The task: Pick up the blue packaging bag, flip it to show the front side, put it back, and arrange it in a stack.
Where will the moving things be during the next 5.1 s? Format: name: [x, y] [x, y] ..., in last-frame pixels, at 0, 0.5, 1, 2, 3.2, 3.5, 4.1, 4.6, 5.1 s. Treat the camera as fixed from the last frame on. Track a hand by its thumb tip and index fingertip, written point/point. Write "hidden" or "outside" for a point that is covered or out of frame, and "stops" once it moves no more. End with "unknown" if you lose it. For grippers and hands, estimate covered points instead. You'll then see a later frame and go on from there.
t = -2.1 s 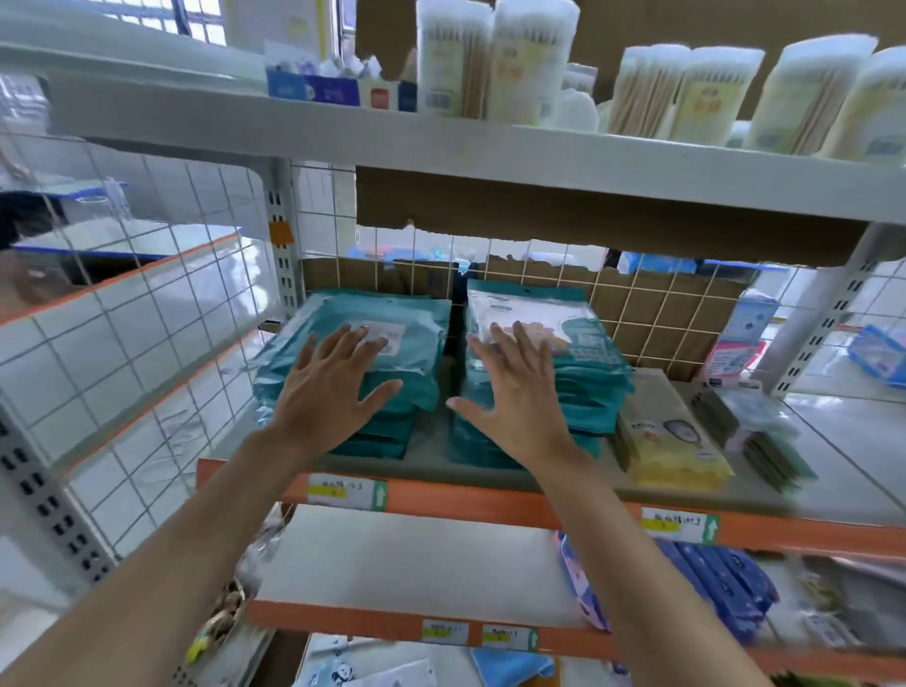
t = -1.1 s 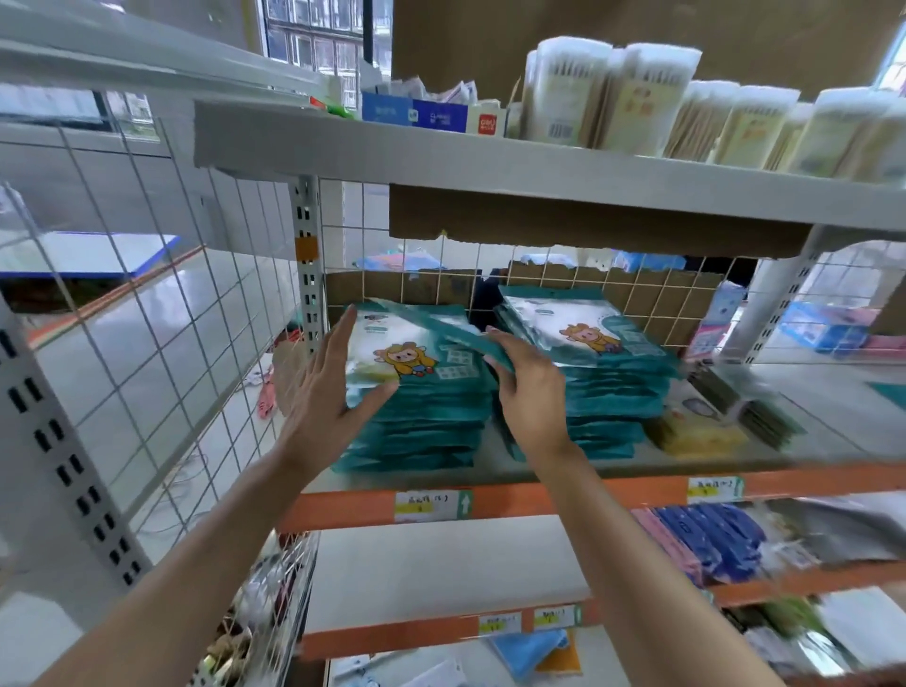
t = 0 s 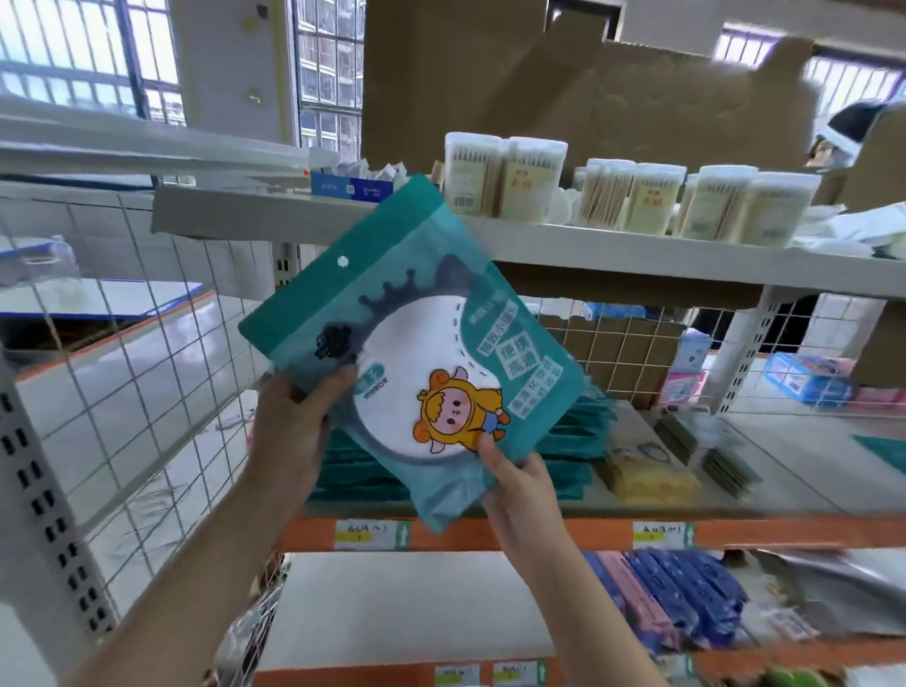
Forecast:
teal bag with gray mirror: [418, 354] [440, 395] [408, 441] [376, 376] [379, 385] [377, 381] [377, 381] [377, 381] hidden
left hand: [356, 372]/[349, 347] [386, 345]/[386, 325] [340, 450]/[343, 431] [317, 347]/[323, 345] [318, 356]/[311, 346] [327, 339]/[324, 320] [505, 379]/[507, 339] [742, 433]/[737, 383] [821, 463]/[810, 419]
right hand: [482, 437]/[470, 415] [527, 482]/[514, 452] [474, 496]/[475, 479] [405, 382]/[411, 379] [403, 394]/[427, 386] [414, 378]/[437, 350] [538, 406]/[563, 371] [759, 466]/[774, 420] [853, 495]/[863, 448]

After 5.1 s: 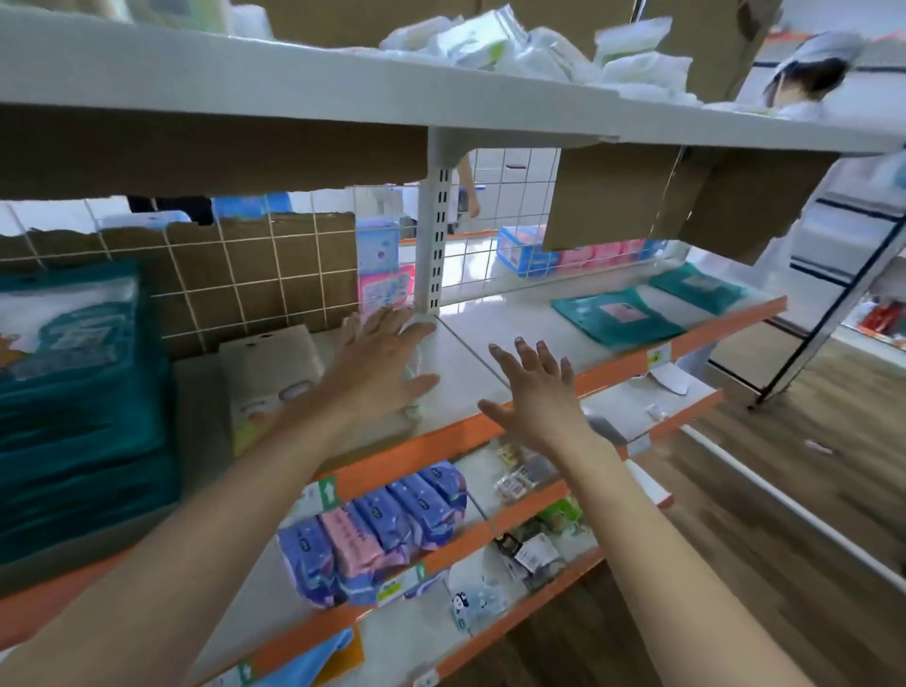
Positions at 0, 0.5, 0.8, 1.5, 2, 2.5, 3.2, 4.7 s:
teal bag with orange mirror: [617, 317] [617, 317] [617, 317] [617, 317] [617, 317] [617, 317] [619, 323] [644, 271]
teal bag with yellow mirror: [698, 288] [698, 288] [698, 288] [698, 288] [698, 288] [698, 288] [700, 289] [703, 259]
left hand: [438, 371]/[434, 317] [511, 325]/[506, 287] [556, 317]/[545, 283] [631, 304]/[616, 278] [646, 294]/[629, 271] [624, 314]/[592, 298] [611, 314]/[597, 304] [624, 246]/[611, 234]
right hand: [480, 394]/[493, 336] [528, 338]/[537, 296] [575, 327]/[578, 288] [651, 312]/[645, 281] [668, 297]/[661, 272] [685, 298]/[671, 276] [675, 294]/[655, 270] [667, 244]/[668, 236]

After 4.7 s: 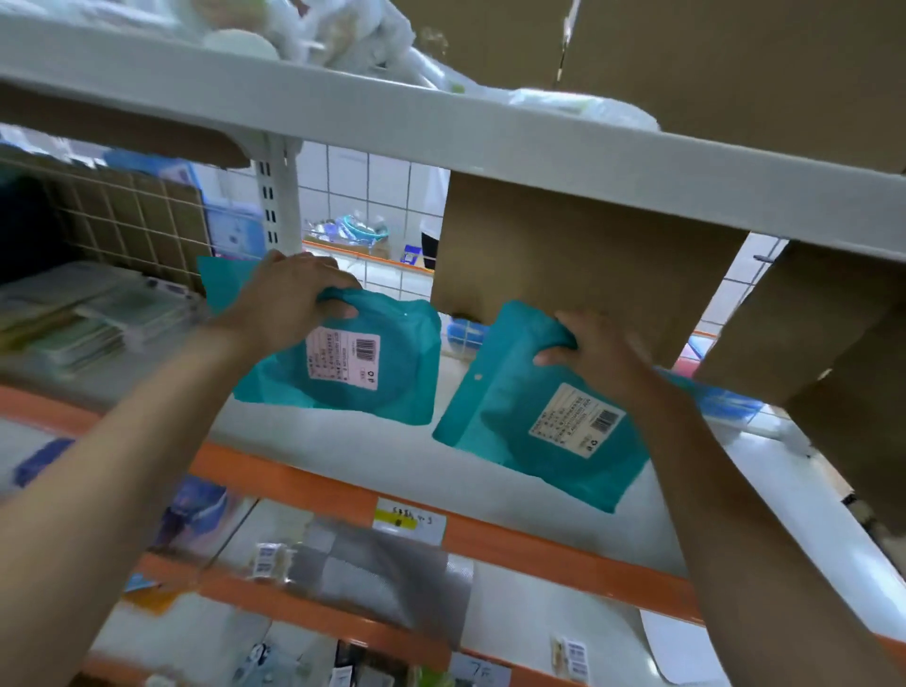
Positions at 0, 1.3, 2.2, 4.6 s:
teal bag with orange mirror: [328, 347] outside outside outside
teal bag with yellow mirror: [559, 408] [92, 280] outside outside
left hand: [350, 303]/[356, 283] outside outside outside
right hand: [528, 354]/[549, 345] [99, 235]/[115, 225] outside outside

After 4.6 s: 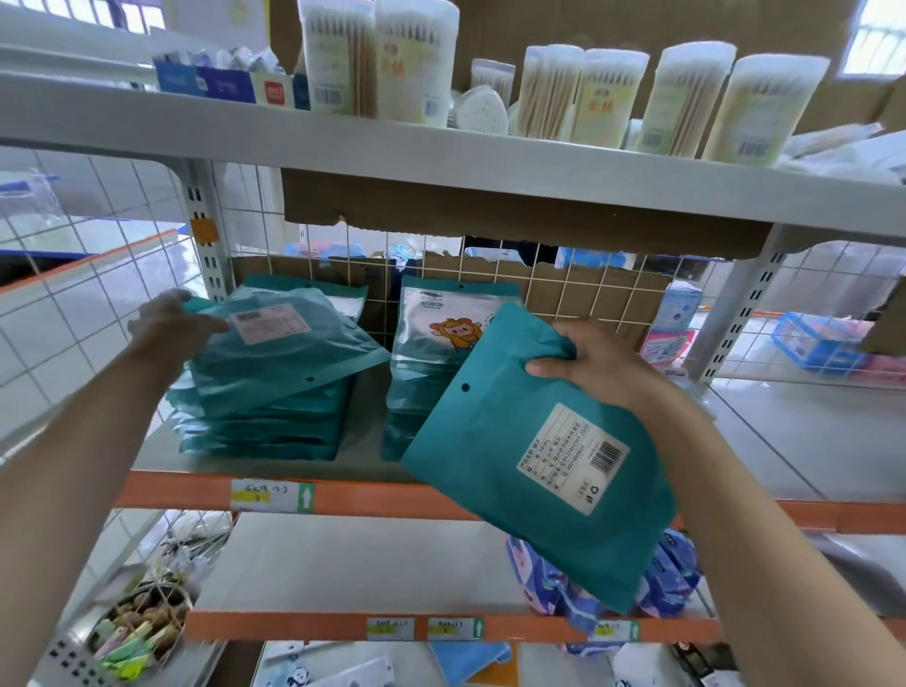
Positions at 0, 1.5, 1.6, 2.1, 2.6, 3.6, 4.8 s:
teal bag with yellow mirror: [545, 446] [486, 329] [489, 331] [568, 308] [526, 341] [468, 319] [465, 320]
left hand: [241, 317]/[206, 297] [452, 303]/[441, 273] [456, 312]/[449, 285] [458, 318]/[448, 294] [470, 375]/[471, 342] [414, 302]/[404, 273] [440, 308]/[418, 278]
right hand: [519, 363]/[524, 355] [521, 428]/[533, 321] [546, 405]/[546, 328] [649, 347]/[643, 326] [607, 390]/[605, 373] [535, 358]/[543, 328] [534, 339]/[542, 324]

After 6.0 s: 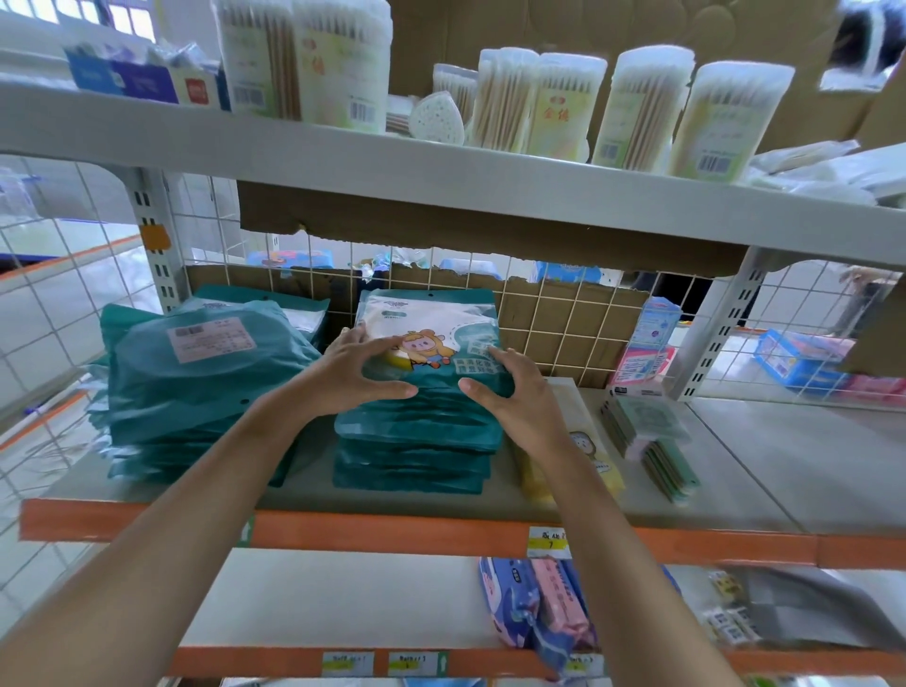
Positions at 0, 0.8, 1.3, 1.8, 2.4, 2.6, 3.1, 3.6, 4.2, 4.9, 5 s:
teal bag with orange mirror: [205, 361] [205, 361] [205, 361] [190, 314] [209, 275] [205, 267] [221, 320] [176, 401] [194, 331] [239, 339] [236, 340]
left hand: [416, 386]/[405, 329] [325, 381]/[304, 315] [151, 370]/[161, 318] [108, 386]/[104, 274] [104, 276]/[110, 252] [44, 284]/[66, 233] [71, 342]/[101, 302] [37, 375]/[20, 337] [98, 321]/[107, 290] [180, 334]/[184, 304] [182, 331]/[184, 306]
right hand: [458, 379]/[489, 346] [389, 388]/[405, 331] [210, 428]/[239, 345] [230, 317]/[241, 321] [271, 242]/[288, 242] [312, 307]/[358, 261] [254, 438]/[248, 413] [217, 506]/[219, 467] [234, 373]/[250, 343] [266, 356]/[297, 340] [265, 361]/[296, 343]

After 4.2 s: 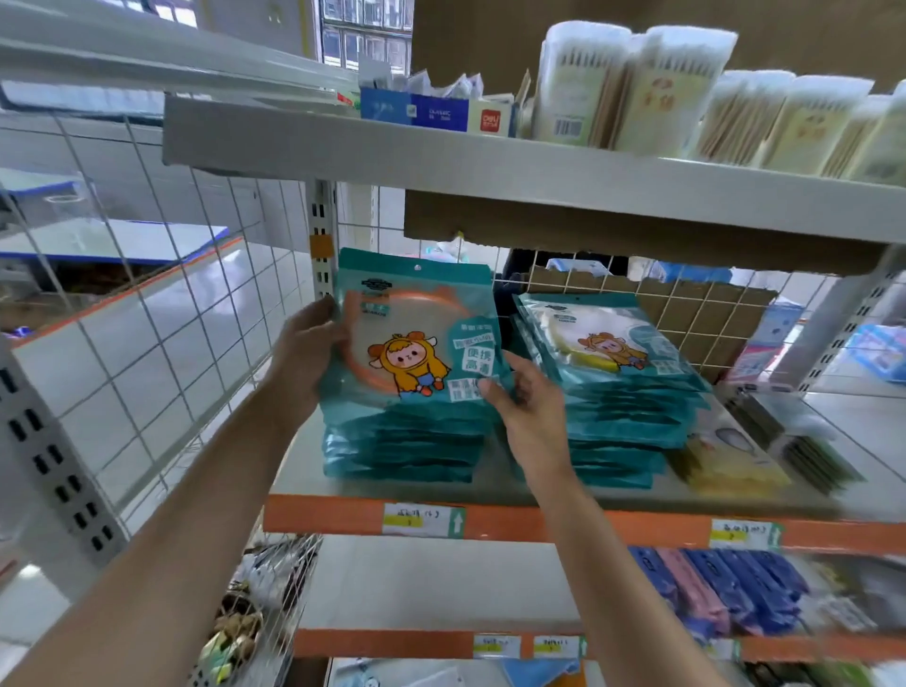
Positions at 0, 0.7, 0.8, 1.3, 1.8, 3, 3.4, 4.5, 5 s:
left hand: [357, 334]/[370, 305] [378, 341]/[367, 311] [381, 338]/[367, 313] [388, 336]/[369, 307] [396, 396]/[378, 329] [349, 323]/[370, 338] [348, 343]/[369, 358] [373, 394]/[345, 345] [380, 418]/[355, 389]
right hand: [478, 380]/[486, 351] [470, 362]/[485, 345] [469, 366]/[485, 348] [469, 369]/[488, 337] [461, 395]/[476, 344] [485, 337]/[474, 345] [473, 338]/[473, 339] [449, 400]/[489, 352] [436, 427]/[468, 394]

